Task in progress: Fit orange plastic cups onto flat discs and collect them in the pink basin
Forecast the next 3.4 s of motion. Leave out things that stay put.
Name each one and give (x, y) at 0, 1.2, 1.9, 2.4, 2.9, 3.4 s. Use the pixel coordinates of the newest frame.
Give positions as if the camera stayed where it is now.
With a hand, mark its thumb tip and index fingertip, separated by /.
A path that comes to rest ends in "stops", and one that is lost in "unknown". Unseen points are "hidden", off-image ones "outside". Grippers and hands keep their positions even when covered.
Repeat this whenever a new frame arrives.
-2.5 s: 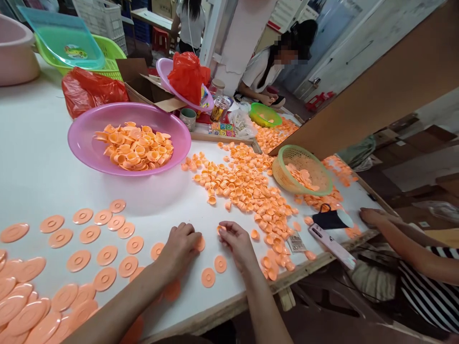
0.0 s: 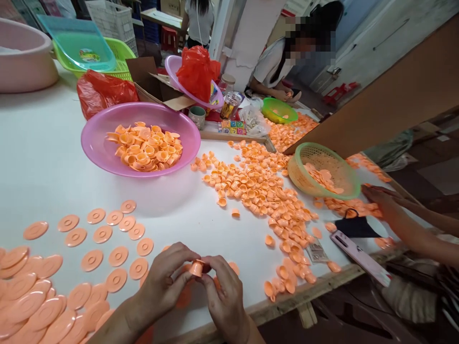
orange plastic cup: (197, 269) (233, 255) (227, 240) hidden hidden hidden
flat orange disc: (200, 263) (226, 249) (224, 241) hidden hidden hidden
left hand: (197, 272)/(204, 266) (223, 249)/(226, 250) (223, 241)/(221, 250) unknown
right hand: (207, 274)/(198, 265) (236, 249)/(236, 251) (230, 244)/(229, 250) (289, 204)/(293, 200) (266, 214)/(267, 204) (280, 267)/(271, 246)

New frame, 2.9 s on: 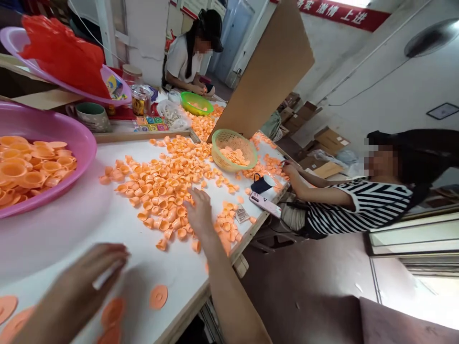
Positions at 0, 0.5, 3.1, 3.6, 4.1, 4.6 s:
left hand: (136, 279)/(142, 274) (157, 302)/(163, 308) (40, 239)/(48, 232) unknown
right hand: (190, 201)/(191, 192) (212, 242)/(204, 227) (209, 214)/(208, 215) (105, 265)/(107, 263) unknown

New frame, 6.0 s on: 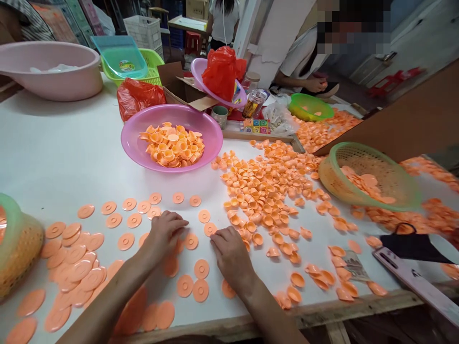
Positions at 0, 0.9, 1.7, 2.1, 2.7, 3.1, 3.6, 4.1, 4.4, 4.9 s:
orange plastic cup: hidden (224, 239) (212, 226) (215, 230) hidden hidden hidden hidden hidden hidden
orange plastic cup: hidden hidden hidden hidden hidden (239, 233) (216, 242) (217, 237) (217, 243) hidden
flat orange disc: (191, 242) (191, 242) (191, 242) (191, 242) (191, 242) (191, 242) (215, 244) (217, 240) (217, 246) hidden
left hand: (181, 229)/(188, 230) (197, 232)/(197, 237) (213, 228)/(205, 236) (215, 229)/(208, 238) (196, 192)/(196, 194) (195, 228)/(200, 233) (211, 241)/(208, 250) (213, 240)/(211, 246) (211, 237)/(210, 245) (189, 181)/(191, 182)
right hand: (219, 238)/(210, 244) (230, 234)/(224, 237) (218, 227)/(216, 230) (245, 223)/(238, 223) (279, 232)/(276, 235) (238, 237)/(232, 237) (222, 240)/(220, 247) (222, 241)/(222, 249) (226, 234)/(223, 242) (238, 217)/(237, 221)

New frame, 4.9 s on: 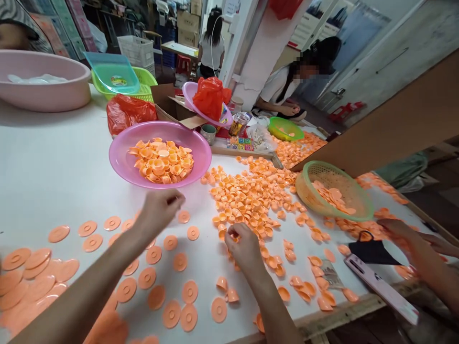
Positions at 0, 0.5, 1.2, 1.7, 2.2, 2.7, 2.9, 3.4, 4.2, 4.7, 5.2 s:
orange plastic cup: (231, 236) (192, 232) (193, 235) hidden hidden hidden hidden hidden hidden hidden hidden
orange plastic cup: hidden hidden hidden (195, 216) (183, 216) (185, 216) hidden hidden hidden hidden hidden
orange plastic cup: hidden hidden hidden hidden hidden hidden (223, 218) (168, 214) (167, 211) hidden hidden
left hand: (179, 198)/(181, 199) (187, 233)/(193, 232) (189, 233)/(188, 235) (168, 184)/(169, 180) (178, 216)/(185, 211) (178, 214)/(184, 211) (160, 169)/(163, 164) (155, 215)/(164, 213) (165, 213)/(165, 213) (155, 182)/(154, 179) (148, 214)/(152, 214)
right hand: (226, 234)/(226, 238) (200, 231)/(201, 235) (202, 221)/(201, 226) (199, 214)/(198, 214) (188, 214)/(186, 215) (199, 212)/(194, 213) (227, 218)/(221, 217) (173, 210)/(172, 209) (171, 214)/(167, 212) (230, 235)/(223, 234) (216, 228)/(211, 229)

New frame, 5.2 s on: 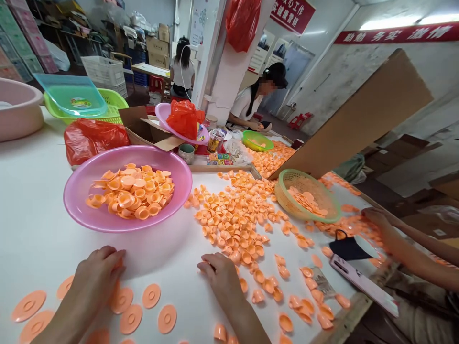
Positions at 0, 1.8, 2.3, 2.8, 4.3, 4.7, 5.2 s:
orange plastic cup: hidden hidden hidden hidden (195, 260) (182, 260) (179, 254)
left hand: (122, 261)/(127, 259) (173, 253)/(167, 258) unknown
right hand: (205, 261)/(201, 264) (187, 251)/(181, 251) (217, 250)/(211, 243) (220, 250)/(209, 247) (195, 256)/(195, 260) (190, 260)/(185, 264) (185, 256)/(180, 258)

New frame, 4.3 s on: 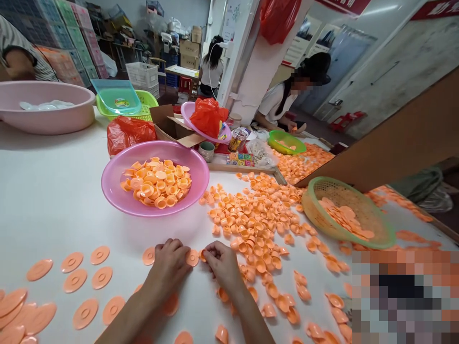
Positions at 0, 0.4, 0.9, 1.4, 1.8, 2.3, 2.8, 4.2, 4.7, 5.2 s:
orange plastic cup: (204, 255) (192, 253) (188, 247) (176, 211) hidden hidden hidden hidden hidden hidden
flat orange disc: (192, 257) (190, 256) (188, 249) (176, 213) hidden hidden hidden hidden hidden hidden
orange plastic cup: hidden hidden hidden hidden hidden (206, 255) (194, 264) (180, 271) (162, 231) hidden
flat orange disc: hidden hidden hidden hidden hidden (177, 269) (184, 265) (180, 276) (162, 235) hidden
orange plastic cup: hidden hidden hidden hidden hidden (204, 235) (204, 235) (204, 235) (191, 239) (177, 244)
left hand: (186, 262)/(191, 257) (188, 256)/(191, 260) (186, 247)/(183, 253) (174, 213)/(168, 212) (170, 258)/(179, 252) (167, 261)/(176, 259) (178, 268)/(183, 270) (178, 270)/(177, 274) (157, 237)/(156, 228) (139, 250)/(143, 248)
right hand: (204, 252)/(204, 256) (199, 254)/(193, 257) (195, 249)/(189, 251) (212, 232)/(207, 228) (217, 236)/(215, 237) (209, 255)/(207, 265) (198, 260)/(197, 263) (190, 273)/(182, 276) (197, 235)/(201, 231) (180, 242)/(181, 243)

